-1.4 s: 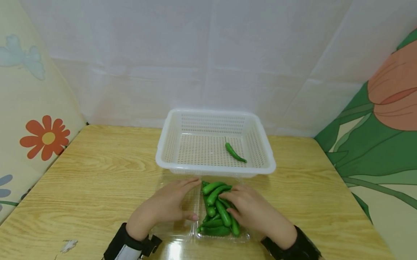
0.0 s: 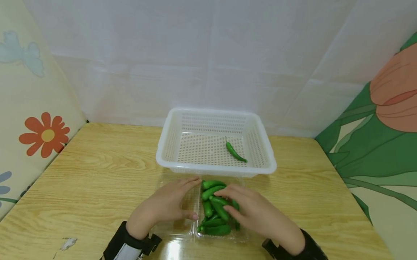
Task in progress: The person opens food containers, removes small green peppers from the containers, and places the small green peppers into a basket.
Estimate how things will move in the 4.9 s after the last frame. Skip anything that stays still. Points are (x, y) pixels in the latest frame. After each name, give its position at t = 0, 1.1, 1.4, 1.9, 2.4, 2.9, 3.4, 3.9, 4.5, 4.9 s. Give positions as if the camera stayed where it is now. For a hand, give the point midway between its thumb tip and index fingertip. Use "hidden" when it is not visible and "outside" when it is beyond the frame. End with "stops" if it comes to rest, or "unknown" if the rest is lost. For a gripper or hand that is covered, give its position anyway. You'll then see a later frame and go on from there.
pair of small green peppers: (221, 207) (222, 208) (226, 207) (228, 200) (226, 187) (232, 170) (244, 162) (247, 159) (245, 161) (245, 164)
right hand: (228, 203) (226, 210) (233, 210) (240, 202) (242, 187) (248, 172) (261, 165) stops

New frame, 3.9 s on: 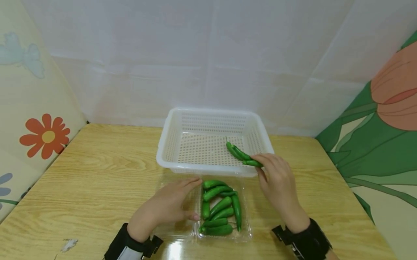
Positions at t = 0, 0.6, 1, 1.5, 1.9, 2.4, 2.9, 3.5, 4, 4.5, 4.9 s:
pair of small green peppers: (247, 159) (245, 161) (245, 164) (239, 164) stops
right hand: (264, 163) (263, 163) (263, 163) (260, 164) (256, 166) (250, 176) (244, 187) (238, 195) (232, 201) (230, 206) (229, 207)

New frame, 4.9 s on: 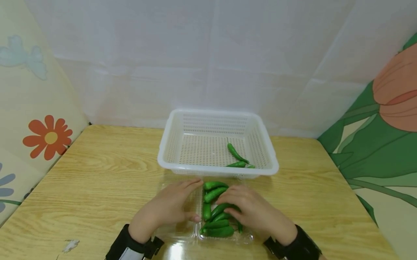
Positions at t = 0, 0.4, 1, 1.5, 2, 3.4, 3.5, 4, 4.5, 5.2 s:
small green pepper: (220, 209) (220, 209) (220, 209) (220, 209) (220, 208) (220, 190) (221, 185) (230, 173) (242, 164) (247, 164)
right hand: (230, 209) (230, 207) (230, 207) (230, 208) (232, 206) (239, 187) (241, 184) (250, 174) (260, 167) (263, 166)

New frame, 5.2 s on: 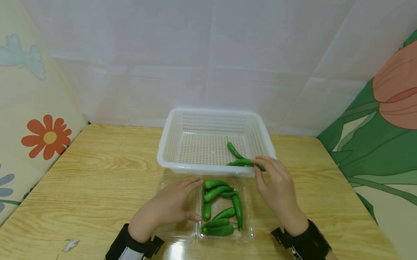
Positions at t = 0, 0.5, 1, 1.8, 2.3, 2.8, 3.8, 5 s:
right hand: (263, 165) (262, 165) (262, 164) (258, 166) (248, 174) (237, 195) (230, 222) (226, 228)

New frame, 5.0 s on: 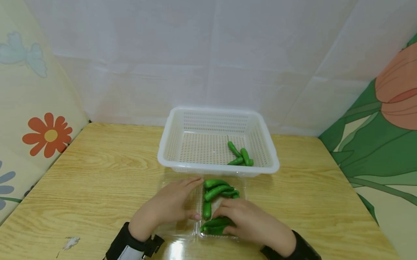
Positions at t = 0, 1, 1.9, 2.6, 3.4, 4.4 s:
pair of small green peppers: (218, 226) (218, 226) (218, 219) (217, 210) (218, 202) (230, 177)
right hand: (226, 228) (228, 228) (224, 222) (223, 213) (224, 201) (243, 175)

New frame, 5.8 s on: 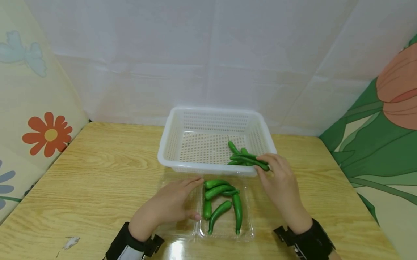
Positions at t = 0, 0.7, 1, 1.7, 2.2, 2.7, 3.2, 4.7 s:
pair of small green peppers: (251, 160) (260, 163) stops
right hand: (265, 164) (267, 162) (268, 162) (261, 164) (250, 175) (234, 198) (230, 210) (231, 214)

